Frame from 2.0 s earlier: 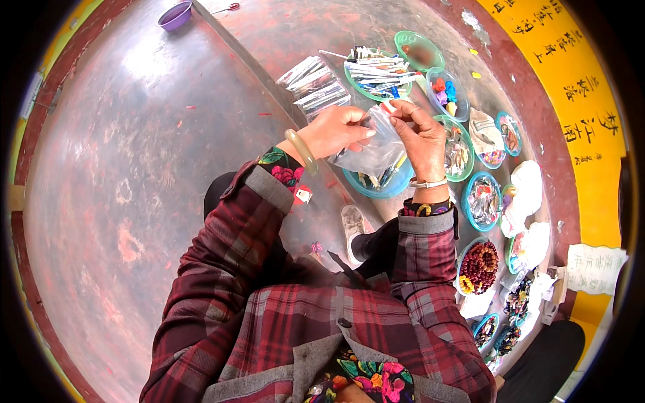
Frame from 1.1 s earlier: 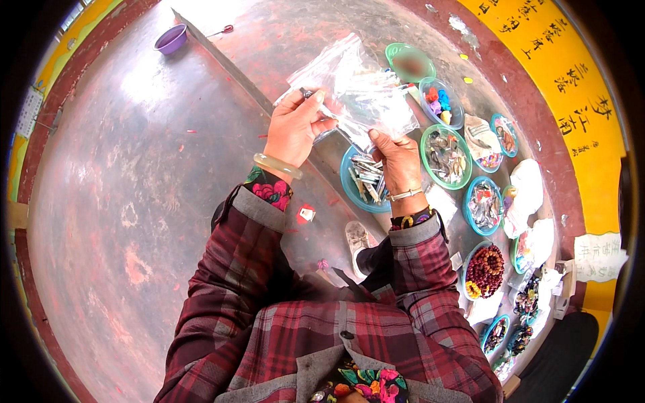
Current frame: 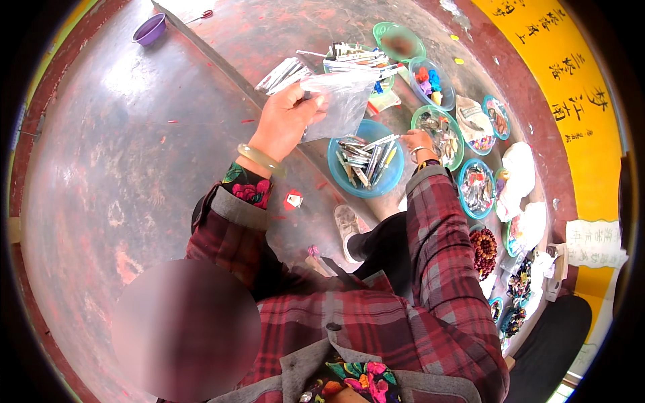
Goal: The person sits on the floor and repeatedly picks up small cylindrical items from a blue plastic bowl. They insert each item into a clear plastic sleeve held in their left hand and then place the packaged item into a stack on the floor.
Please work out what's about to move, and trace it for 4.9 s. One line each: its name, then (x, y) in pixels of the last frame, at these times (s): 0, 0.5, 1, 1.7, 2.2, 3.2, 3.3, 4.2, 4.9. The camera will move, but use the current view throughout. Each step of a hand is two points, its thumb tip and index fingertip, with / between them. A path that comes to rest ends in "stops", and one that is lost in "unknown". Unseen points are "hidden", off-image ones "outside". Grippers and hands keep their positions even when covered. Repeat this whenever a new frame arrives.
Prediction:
clear plastic zip bag: (338, 104) (339, 110) (341, 121) (336, 100) (350, 140) (348, 152) (350, 152) (342, 168) (351, 157)
white marker with black cap: (379, 143) (386, 141) (419, 104) (320, 109) (413, 96) (369, 114) (368, 111) (334, 161) (332, 157)
left hand: (321, 98)/(325, 93) (324, 105)/(329, 99) (328, 117)/(334, 111) (322, 108)/(325, 98) (338, 137)/(344, 128) (347, 137)/(352, 129) (349, 137)/(354, 129) (353, 145)/(353, 143) (349, 131)/(356, 124)
right hand: (402, 134)/(406, 134) (408, 126)/(409, 129) (454, 100)/(448, 96) (338, 134)/(330, 124) (414, 96)/(408, 88) (365, 121)/(365, 110) (376, 112)/(376, 101) (362, 133)/(358, 129) (370, 128)/(373, 116)

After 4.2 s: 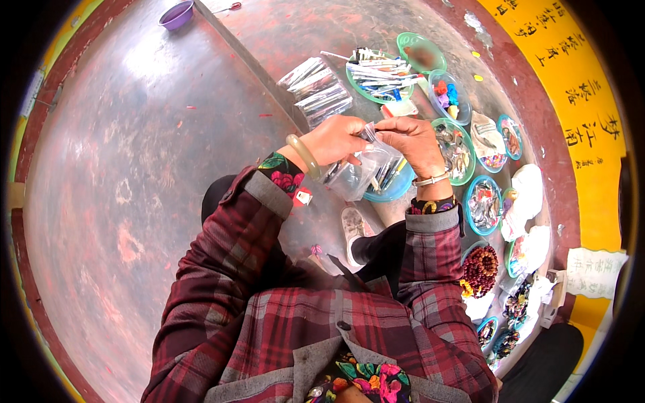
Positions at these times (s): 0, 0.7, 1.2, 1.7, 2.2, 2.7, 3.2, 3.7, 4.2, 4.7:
clear plastic zip bag: (358, 166) (368, 156) (375, 146) (359, 129) (358, 126) (359, 128) (383, 143) (378, 146) (372, 149) (365, 148)
slim white pen: hidden hidden hidden hidden (391, 151) (409, 137) (407, 100) (366, 109) (426, 110) (432, 114)
left hand: (371, 145)/(371, 143) (369, 131)/(376, 126) (373, 128)/(377, 123) (348, 110)/(352, 101) (346, 113)/(350, 107) (347, 112)/(350, 104) (369, 131)/(377, 121) (364, 143)/(373, 132) (364, 138)/(371, 132) (367, 135)/(372, 131)
right hand: (381, 135)/(378, 130) (389, 131)/(393, 120) (398, 123)/(400, 120) (411, 130)/(412, 123) (409, 146)/(405, 143) (426, 127)/(426, 128) (436, 103)/(429, 103) (402, 110)/(396, 101) (460, 102)/(459, 98) (470, 106)/(466, 101)

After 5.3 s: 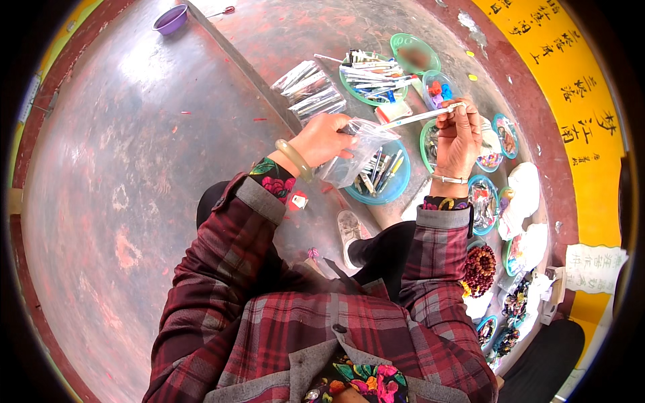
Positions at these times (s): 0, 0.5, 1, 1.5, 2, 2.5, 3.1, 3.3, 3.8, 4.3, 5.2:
clear plastic zip bag: (355, 153) (361, 156) (358, 158) (365, 156) (381, 136) (377, 127) (355, 119) (352, 122) (354, 124) (355, 126) (369, 183)
slim white pen: (421, 117) (400, 121) (359, 148) (357, 153) (367, 141) (361, 135) hidden hidden hidden hidden hidden
white pen with pale yellow cap: (391, 172) (391, 172) (391, 172) (391, 172) (391, 172) (391, 172) (391, 172) (391, 172) (391, 171) (404, 149) (329, 162)
left hand: (356, 139)/(360, 135) (363, 140)/(368, 137) (364, 137)/(370, 133) (359, 124)/(369, 122) (358, 116)/(371, 109) (356, 108)/(366, 98) (346, 107)/(350, 100) (345, 110)/(350, 102) (349, 112)/(353, 105) (349, 112)/(353, 106) (369, 171)/(375, 162)
right hand: (462, 107)/(457, 103) (438, 104)/(434, 99) (384, 121)/(386, 115) (379, 120)/(382, 104) (410, 106)/(403, 111) (415, 104)/(402, 108) (407, 142)/(405, 140) (404, 146)/(399, 142) (407, 153)/(406, 153) (422, 137)/(421, 138) (375, 131)/(363, 127)

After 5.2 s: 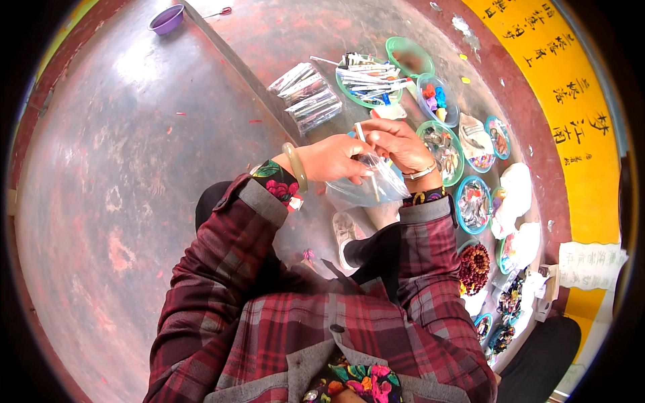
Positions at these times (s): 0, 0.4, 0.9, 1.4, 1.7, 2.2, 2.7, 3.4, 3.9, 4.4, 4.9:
clear plastic zip bag: (368, 183) (362, 155) (359, 158) (361, 157) (359, 158) (356, 159) (354, 159) (376, 135) (376, 131) (357, 110) (358, 128)
white pen with pale yellow cap: (367, 153) (423, 118) (418, 121) (404, 123) (378, 135) (356, 154) (350, 155) (362, 138) (363, 135) hidden hidden
left hand: (368, 171)/(373, 163) (362, 141)/(367, 135) (363, 144)/(368, 138) (362, 140)/(367, 134) (364, 140)/(368, 135) (362, 140)/(367, 135) (362, 141)/(367, 134) (363, 122)/(370, 110) (362, 118)/(367, 104) (344, 102)/(345, 95) (350, 112)/(351, 107)
right hand: (374, 133)/(362, 128) (452, 108)/(453, 100) (455, 111)/(458, 102) (432, 109)/(430, 101) (405, 115)/(403, 106) (385, 128)/(382, 126) (378, 137)/(376, 135) (392, 117)/(390, 110) (402, 112)/(395, 107) (401, 114)/(396, 112) (371, 152)/(375, 154)

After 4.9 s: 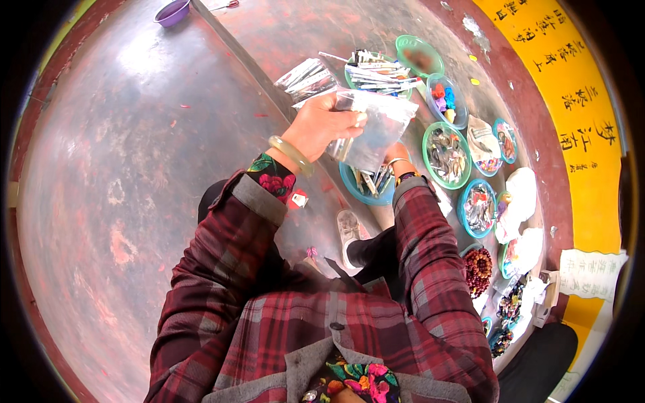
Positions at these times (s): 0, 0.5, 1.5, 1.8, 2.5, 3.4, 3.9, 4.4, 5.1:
clear plastic zip bag: (371, 129) (364, 130) (377, 180) (370, 153) (371, 152) (363, 156) (373, 142) (378, 130) (399, 129)
blue and white pen: hidden (384, 148) (377, 146) (442, 105) (427, 114) (365, 151) (368, 148) (369, 141) (396, 131)
left hand: (363, 111)/(365, 106) (356, 114)/(357, 100) (375, 172)/(378, 159) (367, 140)/(369, 134) (369, 135)/(369, 130) (369, 133)/(371, 128) (367, 118)/(374, 110) (367, 113)/(372, 103) (377, 121)/(388, 109)
right hand: (380, 151)/(384, 153) (399, 127)/(398, 131) (375, 129)/(368, 121) (471, 101)/(467, 93) (453, 104)/(450, 95) (393, 129)/(391, 122) (400, 118)/(397, 109) (405, 110)/(402, 105) (432, 109)/(425, 106)

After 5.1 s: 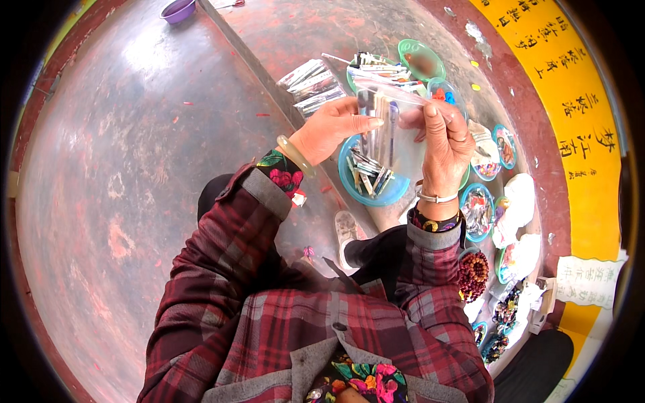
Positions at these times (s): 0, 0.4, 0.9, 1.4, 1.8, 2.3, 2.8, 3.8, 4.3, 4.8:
clear plastic zip bag: (395, 129) (396, 131) (398, 126) (397, 138) (402, 137) (401, 144) (383, 137) (373, 117) (371, 123) (379, 120)
blue and white pen: (392, 131) (391, 133) (389, 136) (388, 138) (392, 134) (393, 144) (374, 138) hidden hidden hidden
left hand: (373, 121)/(384, 110) (377, 125)/(385, 110) (390, 156)/(395, 122) (384, 168)/(395, 154) (385, 168)/(394, 160) (386, 158)/(399, 146) (378, 132)/(385, 119) (367, 125)/(370, 111) (374, 133)/(371, 123) (367, 122)/(367, 112)
right hand: (426, 109)/(420, 106) (415, 106)/(417, 103) (420, 104)/(414, 100) (437, 101)/(430, 99) (447, 103)/(440, 102) (451, 100)/(440, 99) (425, 106)/(415, 105) (387, 125)/(390, 106) (378, 123)/(378, 119) (421, 109)/(420, 109)

